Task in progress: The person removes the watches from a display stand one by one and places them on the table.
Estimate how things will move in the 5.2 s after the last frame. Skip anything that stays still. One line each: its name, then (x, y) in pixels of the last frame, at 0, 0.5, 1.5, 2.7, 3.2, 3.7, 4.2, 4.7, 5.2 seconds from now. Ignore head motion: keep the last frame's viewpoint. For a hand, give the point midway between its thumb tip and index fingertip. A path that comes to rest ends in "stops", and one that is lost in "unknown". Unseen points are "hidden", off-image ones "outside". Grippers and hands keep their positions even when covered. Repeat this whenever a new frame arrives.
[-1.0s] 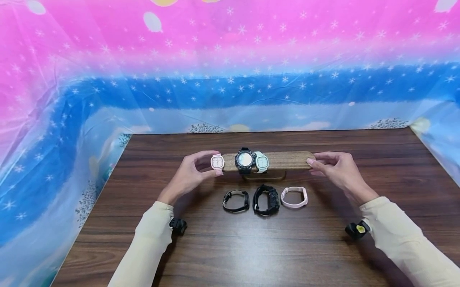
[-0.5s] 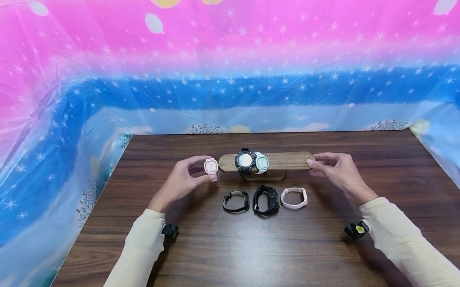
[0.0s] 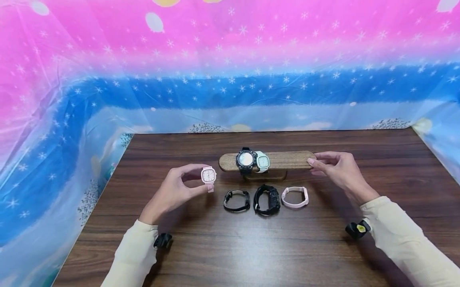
pink square-faced watch: (208, 176) (223, 188) (268, 219) (297, 231) (305, 227) (308, 224) (306, 225) (298, 226) (298, 226)
left hand: (208, 177) (222, 189) (263, 217) (277, 229) (286, 227) (295, 231) (293, 225) (274, 192) (251, 163)

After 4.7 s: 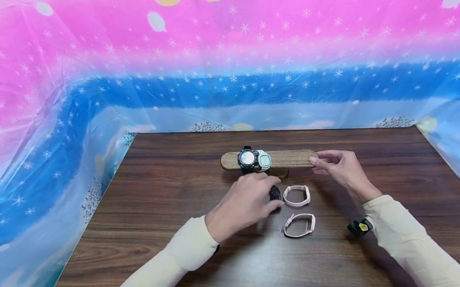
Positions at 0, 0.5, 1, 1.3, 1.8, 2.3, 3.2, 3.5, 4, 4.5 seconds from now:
black round-faced sports watch: (247, 159) (247, 159) (247, 159) (247, 159) (247, 159) (248, 159) (238, 159) (234, 159) (227, 160) (221, 160)
left hand: (275, 191) (252, 161) (238, 156) (235, 156) (240, 159) (244, 161) (236, 161) (232, 161) (226, 161) (220, 161)

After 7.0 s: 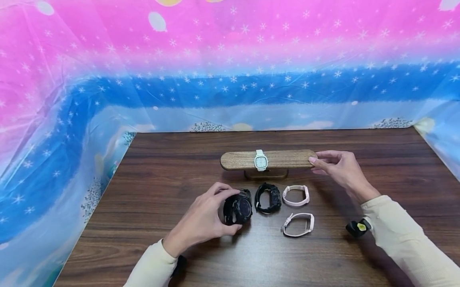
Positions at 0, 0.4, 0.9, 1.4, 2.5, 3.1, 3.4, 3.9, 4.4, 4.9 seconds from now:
black round-faced sports watch: (239, 210) (250, 223) (261, 228) (265, 229) stops
left hand: (236, 206) (248, 217) (257, 223) (262, 224) (255, 196) (248, 160) (255, 158) (259, 159) (258, 160) (251, 160)

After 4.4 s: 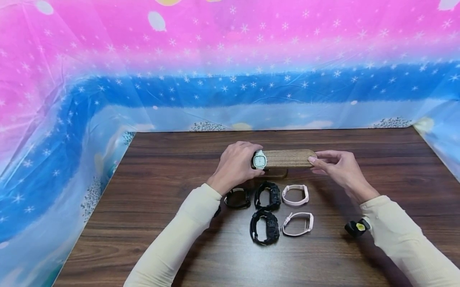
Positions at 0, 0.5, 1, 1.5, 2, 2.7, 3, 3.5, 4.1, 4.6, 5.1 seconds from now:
mint green watch: (259, 160) (252, 161) (242, 161) (233, 161) (226, 161) (216, 162) (212, 170) (216, 193) (228, 212) (236, 219) (240, 221)
left hand: (257, 160) (251, 160) (241, 160) (233, 160) (226, 161) (217, 162) (212, 170) (215, 192) (223, 210) (227, 219) (230, 222)

